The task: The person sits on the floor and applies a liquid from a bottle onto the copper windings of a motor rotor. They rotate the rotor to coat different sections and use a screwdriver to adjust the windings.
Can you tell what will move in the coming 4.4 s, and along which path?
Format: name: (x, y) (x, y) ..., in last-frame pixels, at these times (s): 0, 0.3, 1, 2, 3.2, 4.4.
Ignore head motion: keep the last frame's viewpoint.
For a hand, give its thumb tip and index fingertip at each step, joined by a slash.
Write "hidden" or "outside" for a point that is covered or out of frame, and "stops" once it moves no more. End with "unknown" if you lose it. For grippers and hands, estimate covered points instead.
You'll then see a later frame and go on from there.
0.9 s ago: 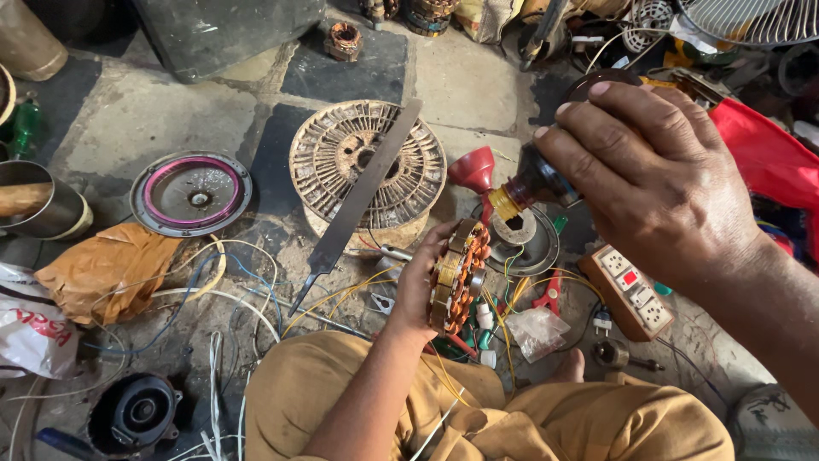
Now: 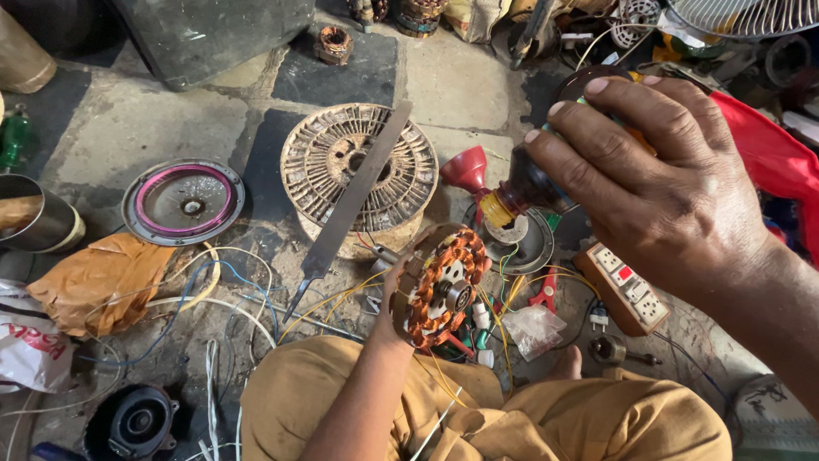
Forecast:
dark bottle with yellow neck: (550, 169) (548, 169) (552, 173) (528, 176) (523, 174) (496, 173)
right hand: (581, 187)/(539, 141) (575, 183)/(535, 140) (587, 183)/(541, 145) (558, 187)/(515, 153) (546, 186)/(504, 150) (525, 188)/(472, 151)

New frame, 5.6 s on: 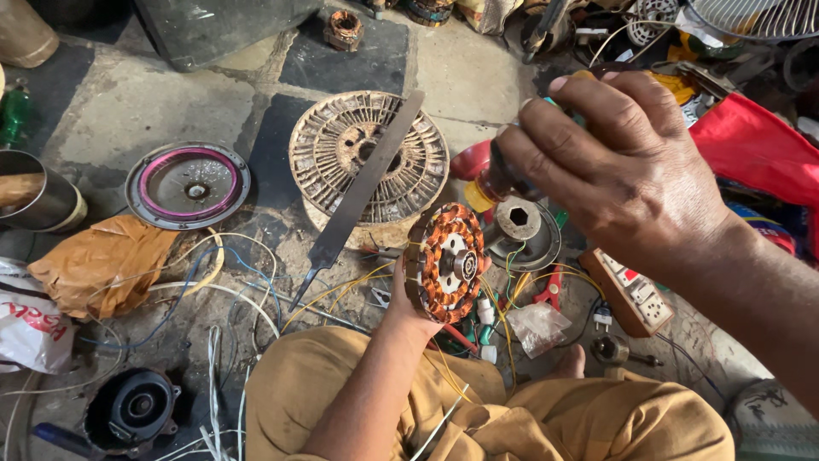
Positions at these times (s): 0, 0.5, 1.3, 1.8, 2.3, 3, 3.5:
dark bottle with yellow neck: (525, 155) (530, 155) (543, 159) (543, 163) (537, 177) (533, 186) (533, 185)
left hand: (427, 231)/(458, 224) (426, 228)/(459, 223) (421, 222)/(453, 215) (420, 217)/(452, 211) (414, 217)/(445, 210) stops
right hand: (552, 171)/(504, 135) (558, 169)/(511, 131) (569, 172)/(523, 138) (572, 179)/(524, 144) (565, 196)/(515, 162) (573, 233)/(507, 166) (568, 224)/(506, 167)

